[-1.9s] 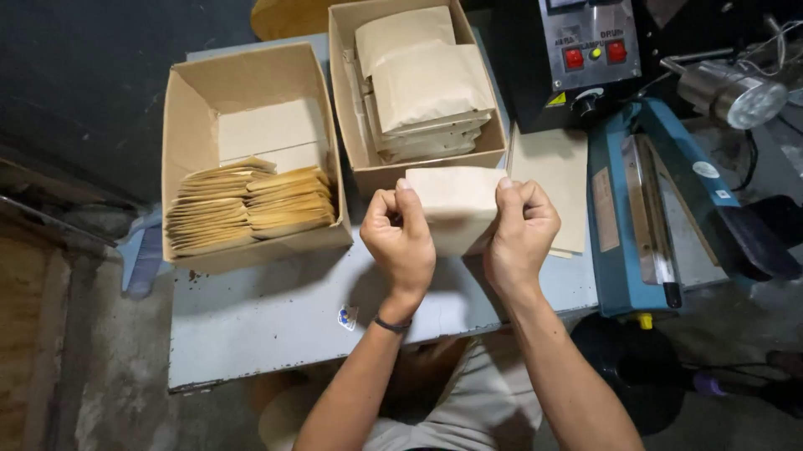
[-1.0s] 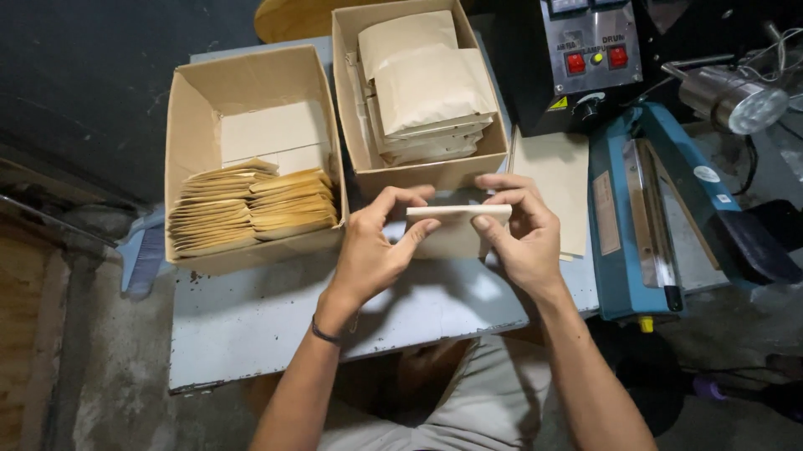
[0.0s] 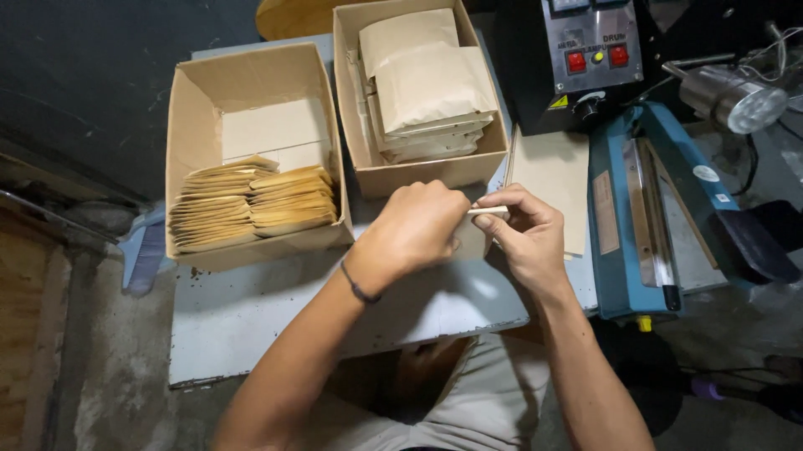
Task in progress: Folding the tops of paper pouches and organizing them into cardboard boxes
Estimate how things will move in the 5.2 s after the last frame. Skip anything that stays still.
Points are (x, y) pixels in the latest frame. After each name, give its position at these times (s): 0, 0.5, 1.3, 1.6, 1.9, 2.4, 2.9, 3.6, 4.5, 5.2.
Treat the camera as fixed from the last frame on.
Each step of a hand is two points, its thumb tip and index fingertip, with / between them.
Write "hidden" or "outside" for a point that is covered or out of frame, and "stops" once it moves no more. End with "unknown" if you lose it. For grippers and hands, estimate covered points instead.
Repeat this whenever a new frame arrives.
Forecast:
filled beige paper pouch with folded top: (464, 233) (455, 232) (448, 229) (446, 238) (440, 245) (434, 249) (420, 240) (387, 256) (400, 10) (408, 19)
left hand: (453, 239)/(450, 220) (446, 243)/(439, 227) (441, 219)/(433, 223) (432, 219)/(437, 225) (405, 214)/(438, 232) (367, 218)/(427, 228) (371, 215)/(394, 215) (354, 273)/(341, 255) (366, 25)/(361, 28) (391, 31)/(383, 24)
right hand: (476, 215)/(482, 199) (457, 269)/(455, 208) (480, 217)/(475, 194) (481, 207)/(468, 200) (473, 209)/(455, 213) (478, 209)/(464, 203) (442, 221)/(447, 196) (425, 243)/(415, 218) outside (433, 9)/outside

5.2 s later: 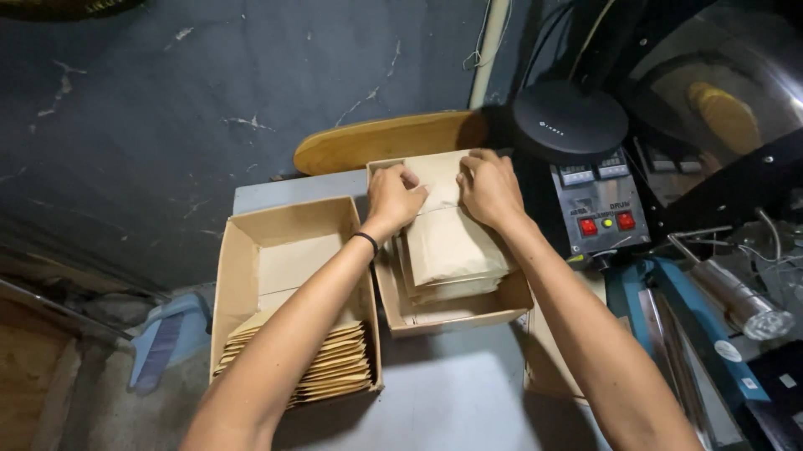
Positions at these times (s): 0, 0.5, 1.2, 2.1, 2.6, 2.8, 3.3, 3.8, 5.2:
flat beige paper pouch: (547, 351) (547, 351) (547, 351) (547, 351) (547, 351) (547, 351) (547, 351) (547, 351) (572, 340)
left hand: (424, 189)/(416, 182) (432, 196)/(425, 184) (415, 204)/(418, 195) (454, 331)/(454, 304) (448, 387)/(459, 352) (445, 382)/(452, 357) (448, 385)/(452, 364) (452, 386)/(457, 366) (450, 386)/(457, 373)
right hand: (462, 177)/(461, 166) (454, 183)/(452, 164) (471, 187)/(460, 167) (462, 304)/(451, 288) (492, 376)/(485, 345) (495, 374)/(492, 361) (540, 377)/(537, 363) (526, 390)/(547, 357) (533, 385)/(545, 370)

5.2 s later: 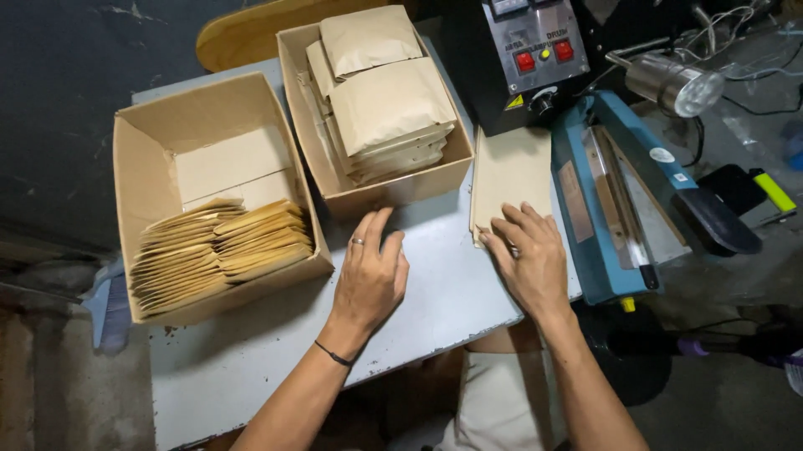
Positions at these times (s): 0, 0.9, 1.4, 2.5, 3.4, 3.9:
flat beige paper pouch: (512, 183) (418, 266) (422, 274) stops
bunch of small yellow-brown sachets: hidden hidden hidden (145, 234) (111, 211) (103, 188)
left hand: (394, 249)/(400, 235) (389, 255)/(393, 240) (406, 265)/(406, 238) (202, 247)/(201, 221) (115, 210)/(139, 200) (112, 197)/(123, 187)
right hand: (479, 237)/(491, 222) (408, 328)/(404, 319) (439, 297)/(427, 257) (380, 237)/(380, 233) (183, 197)/(176, 204) (191, 181)/(182, 167)

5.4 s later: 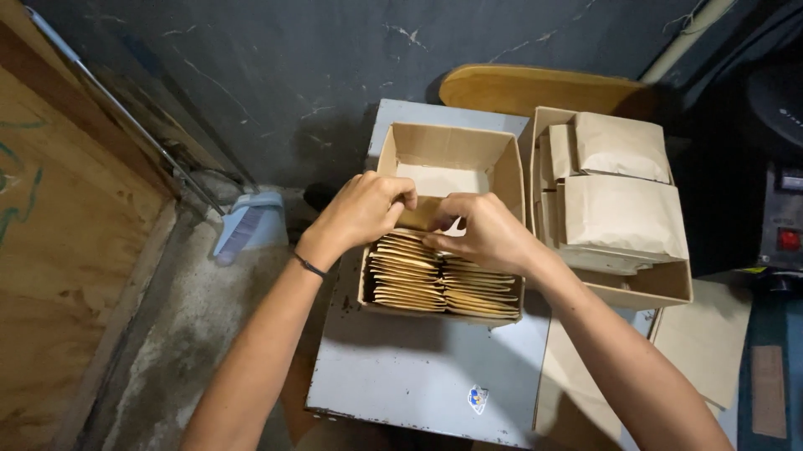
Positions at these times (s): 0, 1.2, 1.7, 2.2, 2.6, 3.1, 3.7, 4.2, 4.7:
bunch of small yellow-brown sachets: (419, 213) (421, 217) (420, 216) (422, 212) (419, 221) (421, 219) (442, 216) (501, 215) (612, 365)
left hand: (400, 206)/(409, 210) (402, 207)/(414, 200) (400, 206)/(407, 209) (414, 218)/(416, 212) (402, 209)/(412, 205) (419, 213)/(413, 206) (418, 229)/(428, 202) (518, 228)/(506, 196) (598, 384)/(563, 329)
right hand: (429, 242)/(430, 231) (441, 233)/(442, 226) (439, 248)/(440, 234) (442, 225)/(446, 219) (439, 225)/(444, 221) (444, 227)/(448, 223) (471, 230)/(471, 213) (514, 233)/(541, 171) (595, 355)/(596, 306)

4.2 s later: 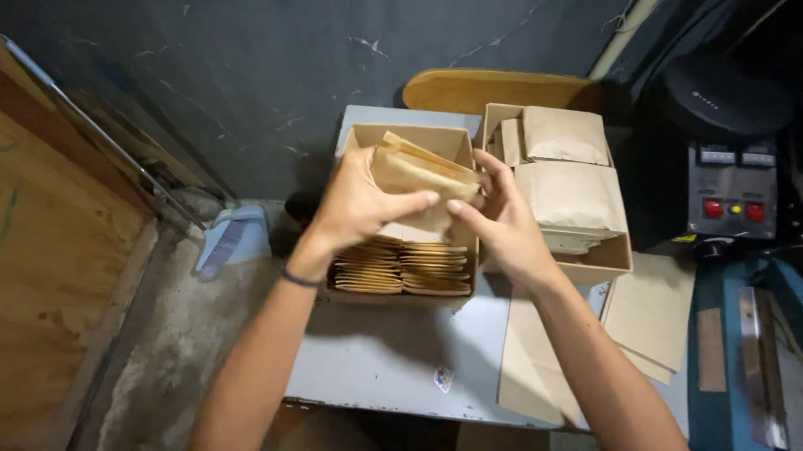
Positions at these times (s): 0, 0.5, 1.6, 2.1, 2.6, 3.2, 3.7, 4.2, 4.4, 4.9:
bunch of small yellow-brown sachets: (424, 182) (524, 306) (532, 354) (535, 356) stops
left hand: (450, 198)/(440, 171) (532, 337)/(503, 292) (523, 370)/(515, 333) (525, 372)/(526, 341) (520, 372)/(527, 341) (520, 372)/(526, 339) (525, 375)/(530, 355) stops
right hand: (452, 205)/(475, 150) (535, 316)/(536, 272) (536, 369)/(553, 339) (533, 371)/(547, 341) (540, 374)/(565, 333) (543, 371)/(552, 345) (542, 371)/(551, 345) (546, 371)/(555, 346) (548, 374)/(555, 358) (548, 372)/(553, 354)

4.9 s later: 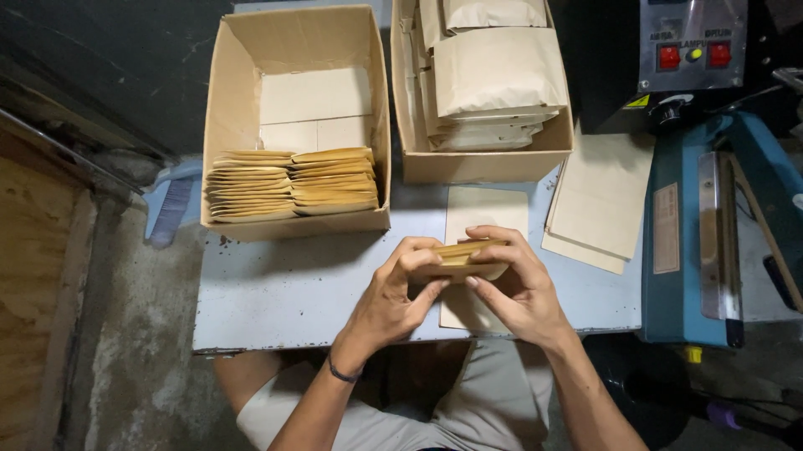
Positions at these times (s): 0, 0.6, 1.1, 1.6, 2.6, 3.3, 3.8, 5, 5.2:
flat beige paper pouch: (487, 219) (487, 219) (487, 219) (487, 219) (504, 278) (498, 281) (499, 283) (499, 270) (504, 273)
bunch of small yellow-brown sachets: (458, 261) (458, 262) (470, 260) (481, 254) (553, 256) (564, 267) (565, 268) (552, 346) (552, 355)
left hand: (445, 284)/(442, 260) (437, 284)/(424, 230) (453, 298)/(446, 237) (480, 249)/(470, 244) (480, 361)/(493, 287) (483, 345)/(475, 312) (488, 348)/(479, 312) (491, 294)/(495, 288) (498, 298)/(499, 297)
right hand: (470, 278)/(472, 256) (467, 282)/(500, 212) (482, 276)/(519, 214) (489, 249)/(481, 227) (567, 246)/(552, 237) (577, 256)/(562, 242) (579, 256)/(562, 244) (559, 342)/(550, 315) (562, 357)/(576, 313)

